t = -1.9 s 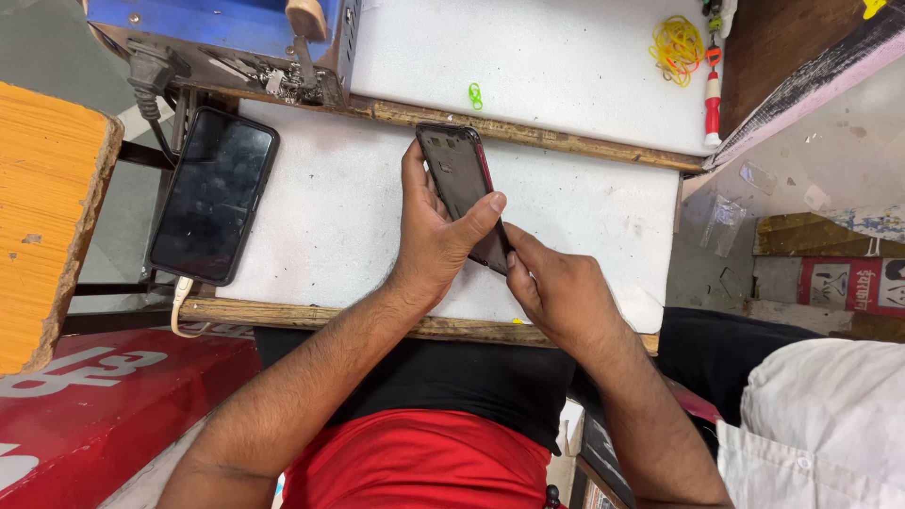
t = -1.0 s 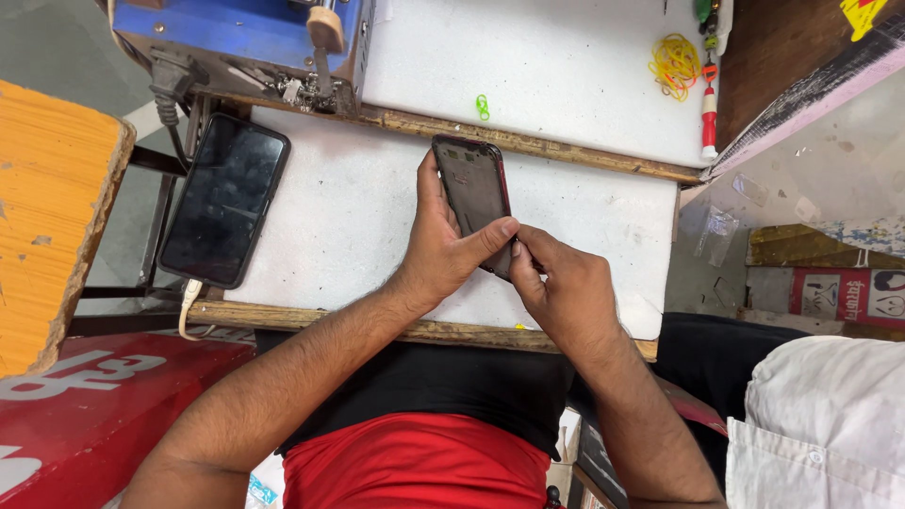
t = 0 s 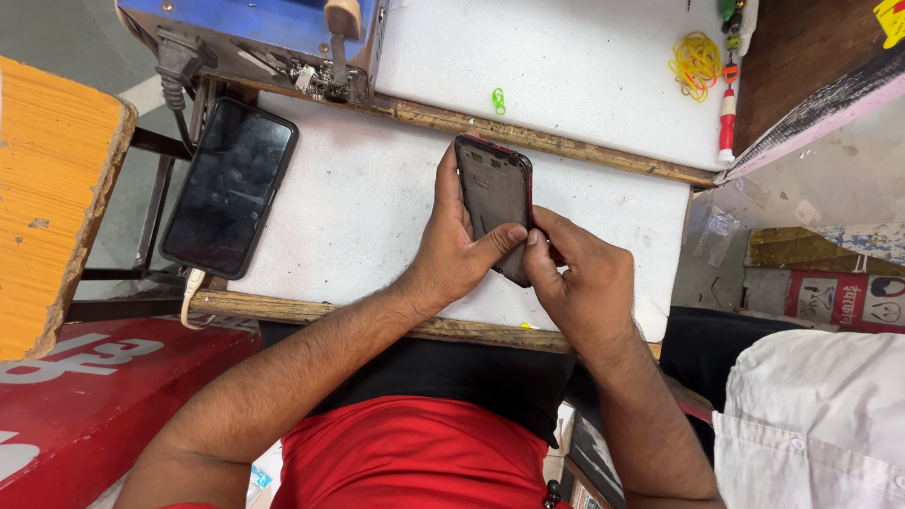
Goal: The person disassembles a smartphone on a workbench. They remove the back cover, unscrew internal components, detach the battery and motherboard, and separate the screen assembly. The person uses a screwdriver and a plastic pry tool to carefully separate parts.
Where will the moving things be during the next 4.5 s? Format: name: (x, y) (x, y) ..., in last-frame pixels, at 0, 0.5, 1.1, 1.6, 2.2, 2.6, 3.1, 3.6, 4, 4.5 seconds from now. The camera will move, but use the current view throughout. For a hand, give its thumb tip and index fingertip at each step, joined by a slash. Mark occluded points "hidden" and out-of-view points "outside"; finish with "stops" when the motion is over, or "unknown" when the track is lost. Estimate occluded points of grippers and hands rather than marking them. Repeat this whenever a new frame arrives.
smartphone body with battery: (496, 206) (498, 209) (502, 217) (504, 221) (493, 211) (481, 203) (489, 215) (508, 247) (518, 247) (521, 249)
dark phone back cover: hidden hidden hidden hidden hidden hidden (493, 204) (508, 241) (518, 240) (521, 242)
left hand: (526, 233)/(466, 140) (537, 250)/(468, 134) (538, 264)/(474, 146) (538, 270)/(480, 151) (526, 258)/(465, 142) (508, 237)/(452, 130) (497, 250)/(473, 143) (484, 283)/(503, 232) (507, 284)/(530, 240) (514, 277)/(534, 241)
right hand: (531, 234)/(532, 208) (533, 234)/(536, 203) (537, 224)/(537, 205) (542, 224)/(539, 204) (536, 249)/(531, 203) (529, 282)/(523, 226) (523, 287)/(526, 233) (544, 295)/(559, 241) (569, 288)/(599, 245) (552, 294)/(569, 246)

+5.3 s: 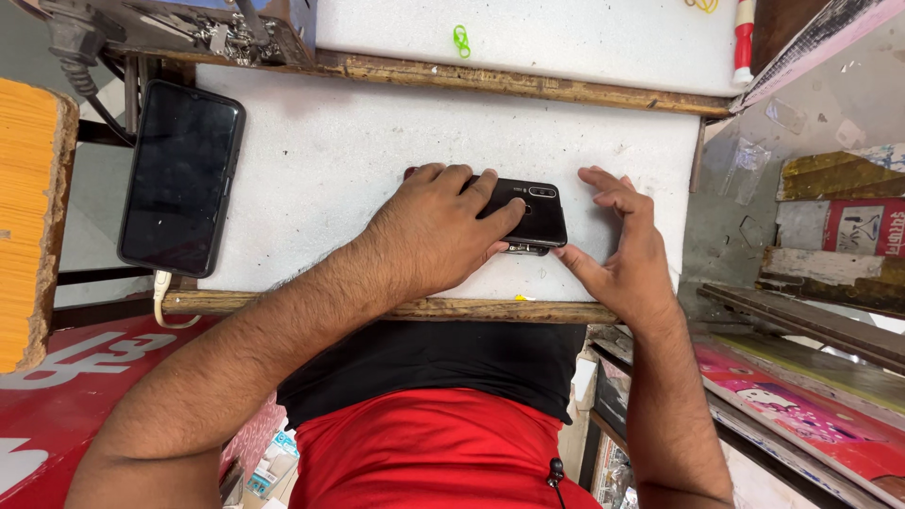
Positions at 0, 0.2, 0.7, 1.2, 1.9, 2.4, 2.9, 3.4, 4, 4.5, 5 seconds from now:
smartphone body with battery: (509, 246) (511, 244) (501, 239) (508, 240) (472, 208) (477, 215) (469, 220) (465, 235) (480, 275) (475, 226) (430, 209)
dark phone back cover: (495, 209) (505, 205) (508, 196) (509, 203) (451, 80) (485, 115) (469, 132) (434, 148) stops
black plastic phone midframe: hidden hidden hidden hidden (473, 209) (476, 215) (470, 219) (466, 234) (489, 276) (479, 225) (442, 205)
left hand: (503, 253)/(512, 203) (504, 246)/(509, 197) (505, 226)/(506, 187) (494, 243)/(506, 184) (430, 78)/(426, 55) (442, 93)/(460, 77) (458, 115)/(449, 92) (405, 213)/(403, 179) (400, 222)/(473, 219) (416, 219)/(484, 196) (411, 223)/(449, 168)
right hand: (551, 248)/(599, 201) (571, 232)/(595, 212) (542, 234)/(558, 213) (560, 221)/(567, 186) (549, 234)/(553, 206) (553, 235)/(558, 209) (515, 271)/(539, 223) (519, 274)/(542, 235) (532, 239)/(539, 183) (567, 187)/(565, 140) (512, 285)/(483, 248)

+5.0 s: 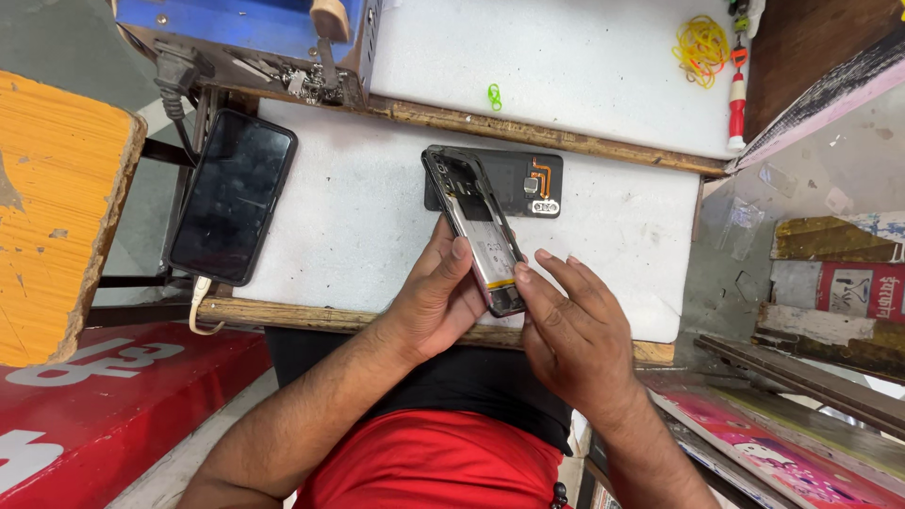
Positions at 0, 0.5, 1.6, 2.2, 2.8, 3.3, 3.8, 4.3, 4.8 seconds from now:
smartphone body with battery: (474, 232) (475, 232) (480, 237) (479, 227) (464, 235) (360, 219) (457, 258) (481, 263) (477, 252)
black plastic phone midframe: (482, 229) (489, 222) (489, 223) (485, 212) (524, 210) (530, 185) (519, 174) stops
left hand: (456, 243)/(487, 198) (500, 254)/(449, 188) (534, 299)/(451, 197) (535, 305)/(458, 206) (486, 276)/(466, 199) (372, 248)/(386, 187) (446, 282)/(470, 234) (479, 253)/(494, 226) (402, 228)/(398, 207)
right hand: (537, 308)/(517, 271) (543, 301)/(530, 267) (529, 288)/(515, 238) (511, 264)/(504, 222) (540, 237)/(533, 198) (532, 239)/(501, 208) (517, 237)/(521, 205) (580, 241)/(572, 217) (587, 246)/(580, 226)

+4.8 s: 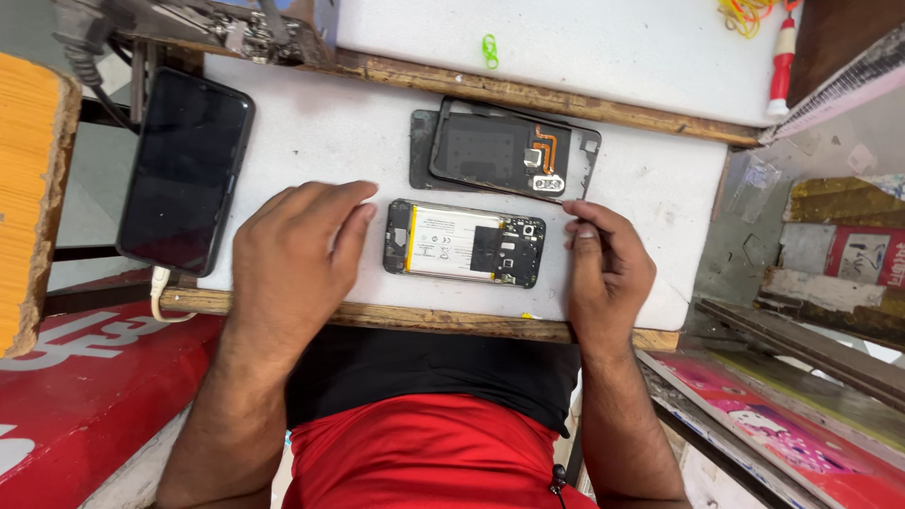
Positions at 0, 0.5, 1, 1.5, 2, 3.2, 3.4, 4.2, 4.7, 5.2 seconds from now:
red and white screwdriver: (783, 59) (783, 59) (783, 59) (783, 59) (783, 59) (704, 207) (471, 282) (499, 197) (567, 206) hidden
left hand: (374, 217)/(370, 192) (408, 293)/(399, 199) (405, 255)/(395, 192) (353, 205)/(340, 222) (379, 204)/(371, 197) (414, 227)/(412, 197) (468, 267)/(475, 225) (516, 213)/(499, 172) (521, 222)/(557, 205) (535, 219)/(541, 202)
right hand: (585, 229)/(578, 207) (605, 226)/(590, 213) (594, 229)/(592, 214) (597, 230)/(589, 215) (645, 501)/outside (671, 174)/(689, 184) (464, 310)/(459, 307) (568, 224)/(564, 202) (570, 223)/(566, 204) (563, 227)/(558, 211)

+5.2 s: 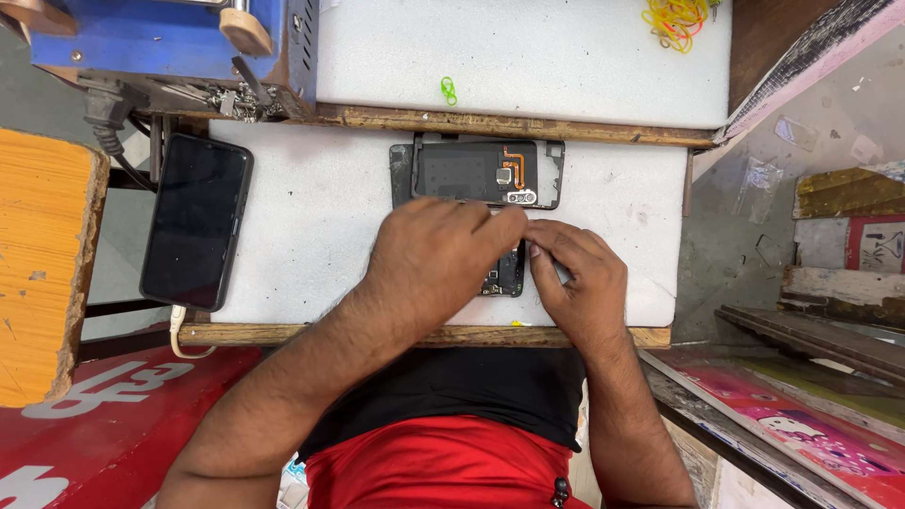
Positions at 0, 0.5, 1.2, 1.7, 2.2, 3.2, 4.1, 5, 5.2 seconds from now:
smartphone body with battery: (498, 273) (498, 273) (498, 273) (498, 273) (498, 273) (498, 273) (498, 273) (450, 266) (445, 263)
red and white screwdriver: hidden hidden hidden hidden hidden hidden (452, 236) (437, 242) (434, 266)
left hand: (502, 241)/(505, 225) (488, 245)/(516, 218) (496, 238)/(494, 216) (499, 242)/(507, 219) (487, 237)/(522, 215) (487, 239)/(498, 200) (470, 237)/(457, 200) (457, 244)/(437, 208) (458, 267)/(432, 231)
right hand: (536, 246)/(529, 231) (533, 248)/(526, 233) (537, 253)/(529, 238) (540, 254)/(530, 237) (536, 253)/(530, 238) (533, 251)/(527, 235) (519, 258)/(518, 233) (482, 310)/(495, 237) (485, 307)/(494, 240)

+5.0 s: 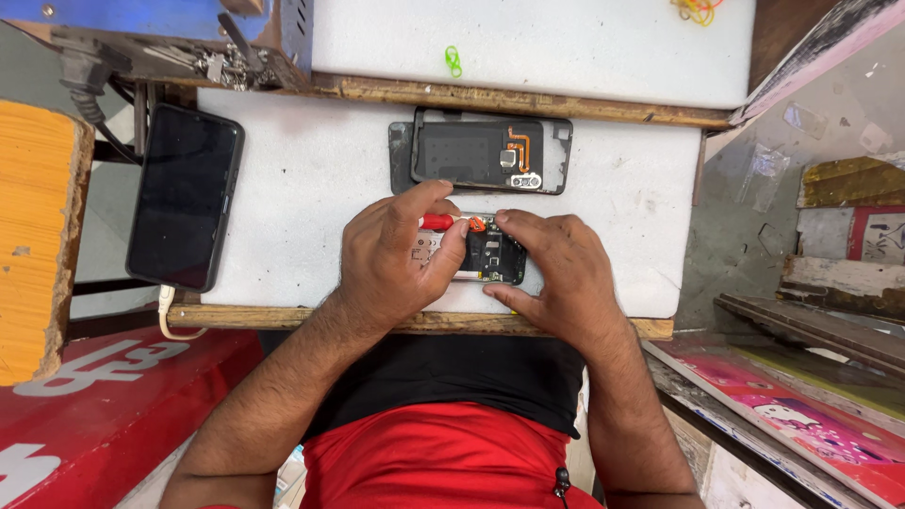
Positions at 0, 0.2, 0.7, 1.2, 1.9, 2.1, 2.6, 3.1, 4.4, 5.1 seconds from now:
smartphone body with battery: (457, 247) (451, 244) (451, 237) (461, 237) (459, 236) (461, 232) (457, 235) (452, 238) (417, 241) (474, 247)
red and white screwdriver: (443, 222) (439, 247) (478, 269) (508, 265) hidden hidden hidden hidden hidden (467, 238)
left hand: (463, 225)/(444, 186) (463, 249)/(439, 210) (500, 285)/(482, 243) (523, 277)/(513, 240) (537, 278)/(550, 269) (541, 284)/(542, 280) (546, 290)/(569, 273) (541, 290)/(574, 260) (545, 272)/(539, 231) (485, 242)/(476, 224)
right hand: (487, 294)/(503, 218) (490, 291)/(502, 222) (499, 289)/(502, 222) (506, 289)/(517, 219) (517, 277)/(529, 206) (508, 284)/(539, 205) (506, 283)/(539, 200) (519, 279)/(539, 196) (516, 279)/(549, 193) (530, 266)/(563, 202)

